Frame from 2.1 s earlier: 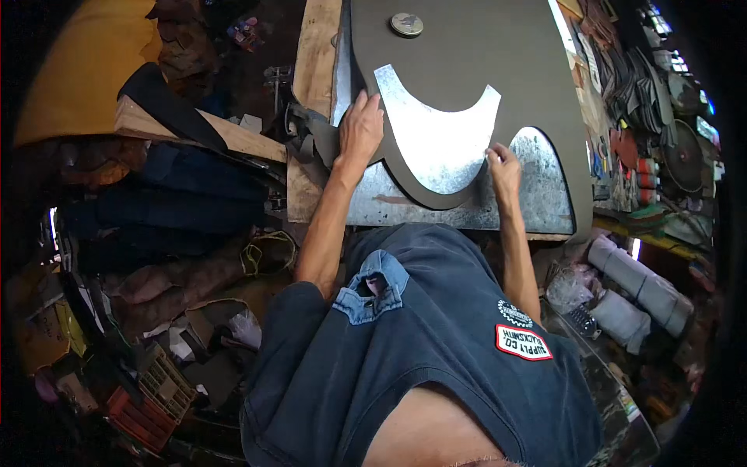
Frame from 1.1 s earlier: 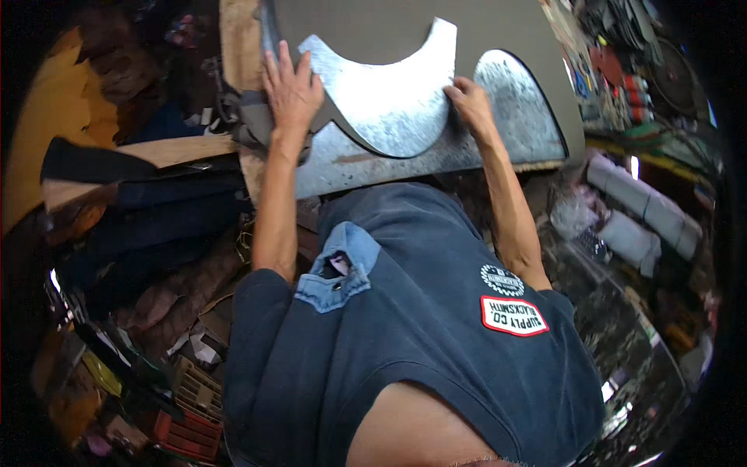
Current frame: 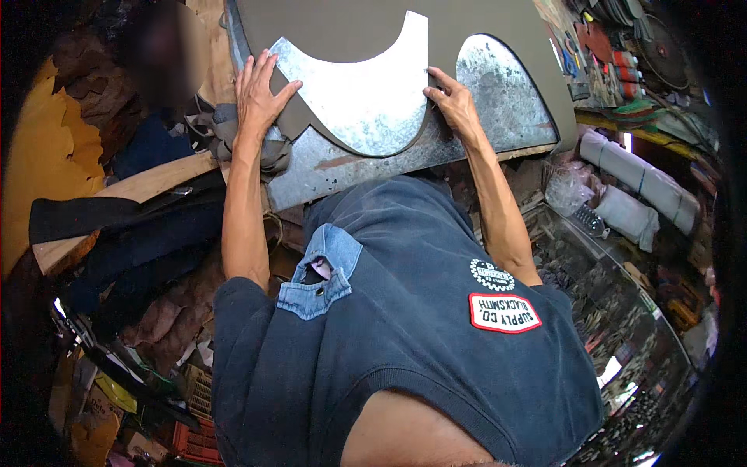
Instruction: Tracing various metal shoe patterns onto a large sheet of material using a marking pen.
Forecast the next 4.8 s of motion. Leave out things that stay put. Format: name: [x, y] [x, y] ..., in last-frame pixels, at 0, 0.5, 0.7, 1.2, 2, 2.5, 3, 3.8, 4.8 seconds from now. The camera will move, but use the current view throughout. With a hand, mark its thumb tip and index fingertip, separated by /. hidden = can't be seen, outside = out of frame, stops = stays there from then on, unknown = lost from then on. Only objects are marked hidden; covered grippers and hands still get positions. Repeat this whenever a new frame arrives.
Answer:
small white marking pen: hidden [431, 87] [381, 57] [318, 50] [280, 46] [291, 35] [290, 20] [289, 44] [389, 79]
left hand: [299, 83]/[275, 54] [299, 84]/[284, 62] [310, 90]/[299, 67] [322, 91]/[302, 67] [325, 90]/[309, 69] [325, 89]/[308, 68] [321, 79]/[302, 58] [280, 52]/[286, 49] [393, 81]/[393, 79]
right hand: [428, 92]/[430, 71] [450, 80]/[440, 75] [388, 46]/[385, 51] [324, 52]/[325, 45] [284, 40]/[282, 41] [292, 29]/[293, 27] [300, 15]/[296, 16] [297, 36]/[289, 34] [562, 67]/[559, 60]

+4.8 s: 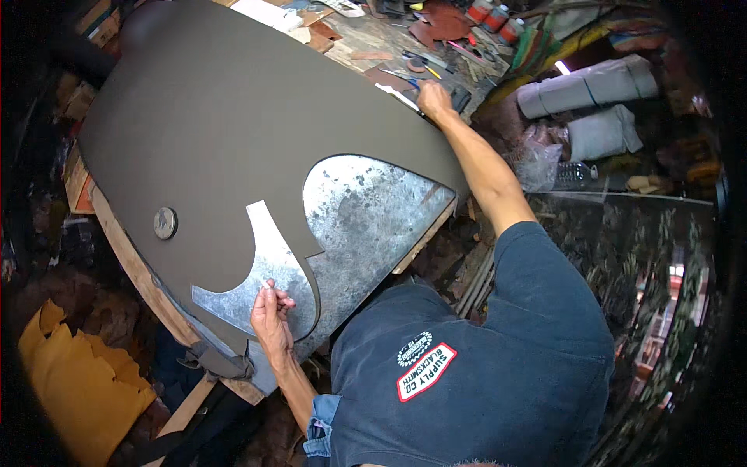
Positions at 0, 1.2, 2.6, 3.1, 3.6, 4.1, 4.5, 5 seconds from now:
small white marking pen: [266, 286] [277, 253] hidden [303, 272] [255, 282] [219, 288] [197, 292] hidden
blue-handled scissors: [409, 81] [326, 286] [413, 84] [413, 93] stops
left hand: [267, 291]/[271, 279] [271, 258]/[274, 243] [280, 287]/[279, 288] [308, 293]/[308, 293] [203, 317]/[197, 305] [196, 248]/[207, 246] [188, 235]/[206, 240] [206, 250]/[209, 252]
right hand: [424, 93]/[419, 86] [345, 292]/[332, 289] [421, 86]/[414, 71] [305, 280]/[299, 280] [284, 302]/[275, 295] [207, 291]/[205, 284] [200, 292]/[199, 285] [220, 305]/[220, 299]

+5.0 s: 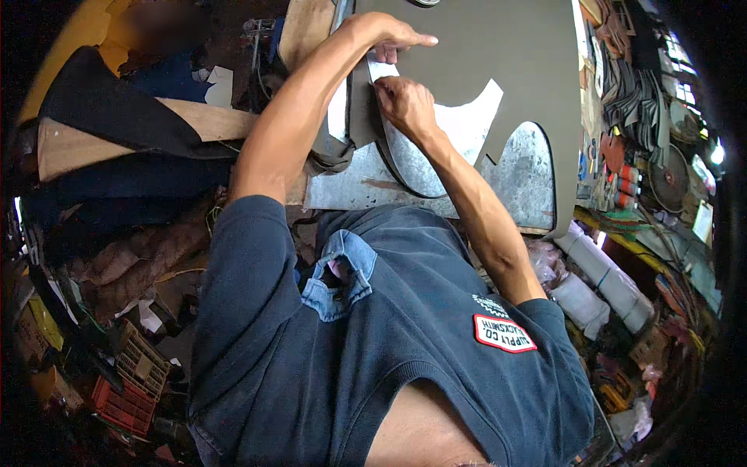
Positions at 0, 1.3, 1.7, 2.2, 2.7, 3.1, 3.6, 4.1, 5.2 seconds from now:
small white marking pen: hidden [395, 42] [388, 46] [433, 104] [479, 85] [500, 72] [490, 77] [507, 95] [434, 196]
left hand: [435, 49]/[398, 47] [400, 117]/[388, 84] [399, 121]/[387, 81] [396, 121]/[383, 77] unknown
right hand: [380, 87]/[380, 83] [404, 44]/[402, 37] [398, 47]/[393, 42] [443, 106]/[437, 101] [486, 84]/[482, 81] [510, 73]/[506, 66] [499, 82]/[495, 75] [515, 100]/[513, 92] [436, 205]/[438, 201]

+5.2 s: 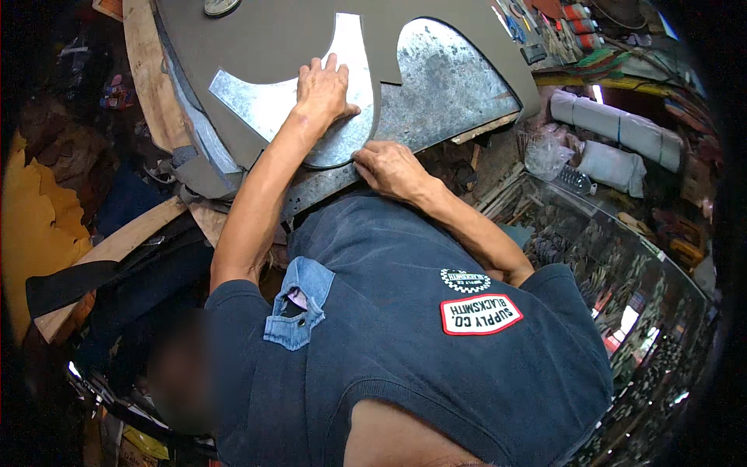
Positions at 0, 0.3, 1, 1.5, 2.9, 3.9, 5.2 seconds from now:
U-shaped metal shoe pattern: [309, 118] [309, 118] [309, 118] [309, 118] [279, 36] [280, 49] [272, 47]
small white marking pen: [355, 158] [379, 108] [367, 61] [369, 2] hidden hidden hidden
round metal weight: [222, 5] [222, 5] [222, 5] [222, 5] hidden outside hidden
left hand: [353, 111]/[339, 69] [352, 111]/[340, 70] [350, 112]/[342, 73] [349, 114]/[342, 74] outside outside [215, 56]/[185, 36]
right hand: [362, 165]/[363, 159] [384, 114]/[376, 109] [370, 50]/[368, 52] outside [340, 35]/[332, 31] [334, 45]/[335, 31] [333, 39]/[335, 21]

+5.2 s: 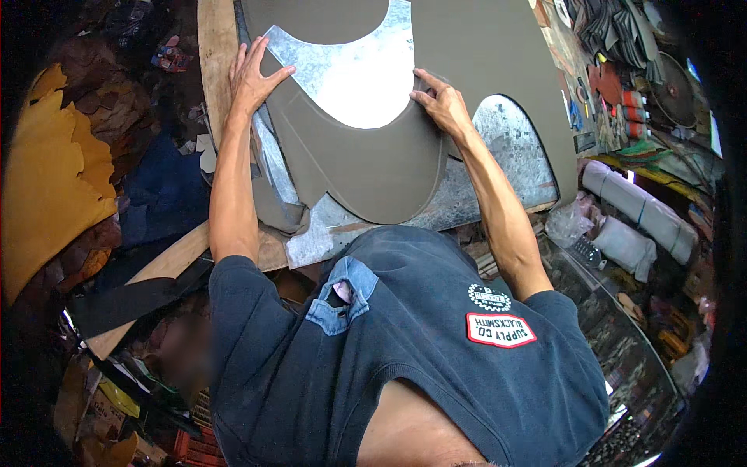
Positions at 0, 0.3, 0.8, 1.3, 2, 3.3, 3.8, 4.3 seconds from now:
small white marking pen: hidden hidden hidden hidden [488, 70] hidden hidden [378, 74]
right hand: [414, 94]/[419, 73] [416, 97]/[420, 75] [417, 96]/[420, 74] [414, 94]/[418, 73] [488, 56]/[480, 47] [428, 87]/[420, 78] [422, 92]/[411, 82] [385, 69]/[379, 72]

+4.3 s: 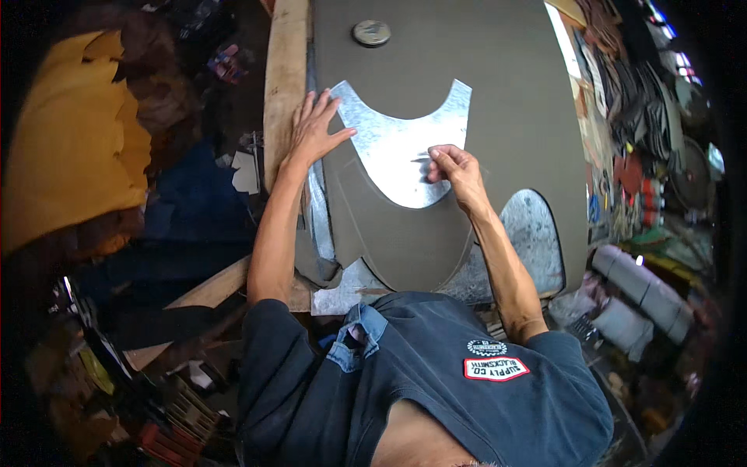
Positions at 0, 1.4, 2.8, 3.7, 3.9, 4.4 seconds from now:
small white marking pen: [427, 156] [346, 119] [460, 162] [411, 59] [340, 80] [336, 84]
left hand: [351, 132]/[334, 99] [372, 88]/[355, 83] [351, 133]/[347, 107] [354, 143]/[349, 115] [363, 141]/[354, 109] [365, 142]/[355, 107]
right hand: [435, 153]/[429, 153] [355, 124]/[352, 118] [468, 160]/[463, 156] [421, 55]/[417, 52] [348, 70]/[345, 67] [343, 76]/[340, 74]

